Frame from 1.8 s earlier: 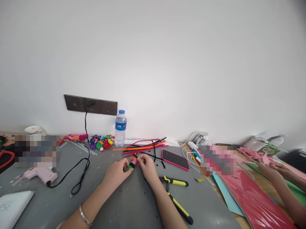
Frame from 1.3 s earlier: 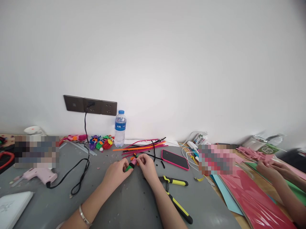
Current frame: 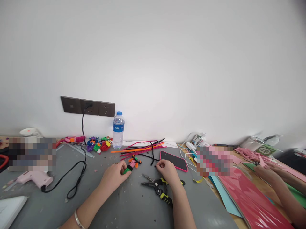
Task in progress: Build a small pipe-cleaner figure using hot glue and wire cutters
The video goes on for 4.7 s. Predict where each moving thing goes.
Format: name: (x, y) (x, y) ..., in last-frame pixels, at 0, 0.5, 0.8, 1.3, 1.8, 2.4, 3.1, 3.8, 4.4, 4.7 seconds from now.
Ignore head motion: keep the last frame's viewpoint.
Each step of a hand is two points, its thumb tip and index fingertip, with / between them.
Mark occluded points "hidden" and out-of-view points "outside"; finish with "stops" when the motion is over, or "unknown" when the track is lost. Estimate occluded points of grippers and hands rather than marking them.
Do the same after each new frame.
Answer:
left hand: (129, 171)/(125, 173) (129, 171)/(125, 173) (129, 171)/(125, 173) (129, 171)/(125, 173) (129, 171)/(125, 173) (129, 173)/(125, 173) (128, 173)/(126, 173) (129, 174)/(126, 173) (130, 169)/(124, 173) (129, 163)/(122, 171)
right hand: (158, 167)/(158, 169) (158, 166)/(157, 168) (157, 164)/(156, 166) (156, 165)/(155, 166) (156, 164)/(156, 167) (140, 159)/(140, 162) (137, 161)/(137, 165) (140, 158)/(140, 160) (152, 151)/(149, 151) (148, 152)/(148, 152)

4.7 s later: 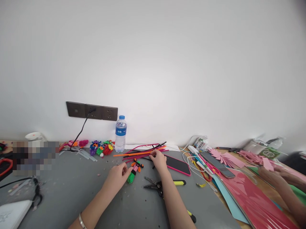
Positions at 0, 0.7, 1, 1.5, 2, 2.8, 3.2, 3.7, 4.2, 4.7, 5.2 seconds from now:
left hand: (132, 167)/(125, 175) (128, 162)/(129, 161) (130, 164)/(131, 167) (129, 165)/(130, 168) (131, 166)/(131, 168) (134, 169)/(133, 173) (135, 170)/(133, 174) (133, 168)/(133, 171) (133, 169)/(134, 172) (129, 162)/(133, 166) (134, 168)/(135, 170)
right hand: (151, 156)/(150, 155) (139, 162)/(137, 160) (135, 167)/(134, 161) (135, 167)/(135, 165) (136, 166)/(135, 168) (136, 170)/(136, 171) (136, 171)/(137, 171) (136, 169)/(137, 170) (136, 170)/(137, 172) (141, 165)/(140, 168) (137, 167)/(136, 170)

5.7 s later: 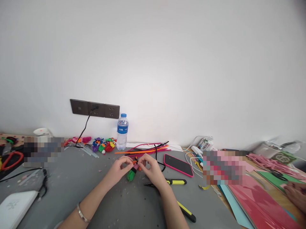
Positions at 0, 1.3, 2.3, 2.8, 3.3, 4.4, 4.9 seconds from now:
left hand: (133, 163)/(132, 168) (134, 173)/(130, 171) (134, 176)/(129, 175) stops

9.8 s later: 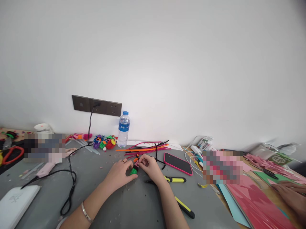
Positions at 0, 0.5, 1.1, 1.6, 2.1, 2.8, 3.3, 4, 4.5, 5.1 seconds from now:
multicolored pipe-cleaner figure: (136, 165) (136, 165) (136, 166) (135, 166) (136, 165) (132, 145) (137, 152) (128, 145) (123, 143) (135, 152)
short black pipe cleaner: (157, 153) (157, 153) (157, 153) (157, 153) (157, 153) (157, 153) (157, 153) (157, 153) (156, 151) (163, 146)
left hand: (136, 175)/(132, 172) (136, 175)/(131, 172) (135, 175)/(131, 172) (135, 175)/(131, 172) (134, 173)/(130, 173) (129, 153)/(127, 155) (133, 158)/(130, 158) (130, 153)/(126, 153) (126, 150)/(122, 151) (131, 157)/(129, 157)
right hand: (139, 163)/(139, 165) (139, 163)/(139, 165) (140, 164)/(140, 165) (140, 164)/(142, 165) (144, 157)/(149, 160) (159, 149)/(161, 154) (134, 158)/(136, 159) (139, 154)/(136, 152) (155, 161)/(153, 157) (163, 152)/(163, 152)

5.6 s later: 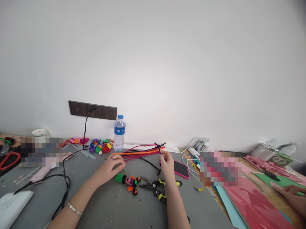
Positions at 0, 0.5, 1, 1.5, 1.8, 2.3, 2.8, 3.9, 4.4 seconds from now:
short black pipe cleaner: (159, 150) (154, 155) (155, 153) (149, 155) stops
magenta pipe cleaner: (141, 145) (141, 145) (135, 146) (136, 145) (136, 150) (136, 147) stops
left hand: (124, 167)/(125, 168) (124, 162)/(126, 158) (115, 152)/(118, 151) (115, 150)/(116, 149) (118, 152)/(120, 151) (112, 148)/(113, 148) (115, 150)/(115, 150) (121, 156)/(120, 154) (122, 163)/(123, 157)
right hand: (160, 155)/(160, 154) (151, 161)/(150, 160) (149, 161)/(149, 158) (144, 162)/(141, 154) (140, 162)/(136, 154) (154, 153)/(152, 157) (158, 151)/(159, 160) (150, 153)/(153, 163) (153, 157)/(156, 154)

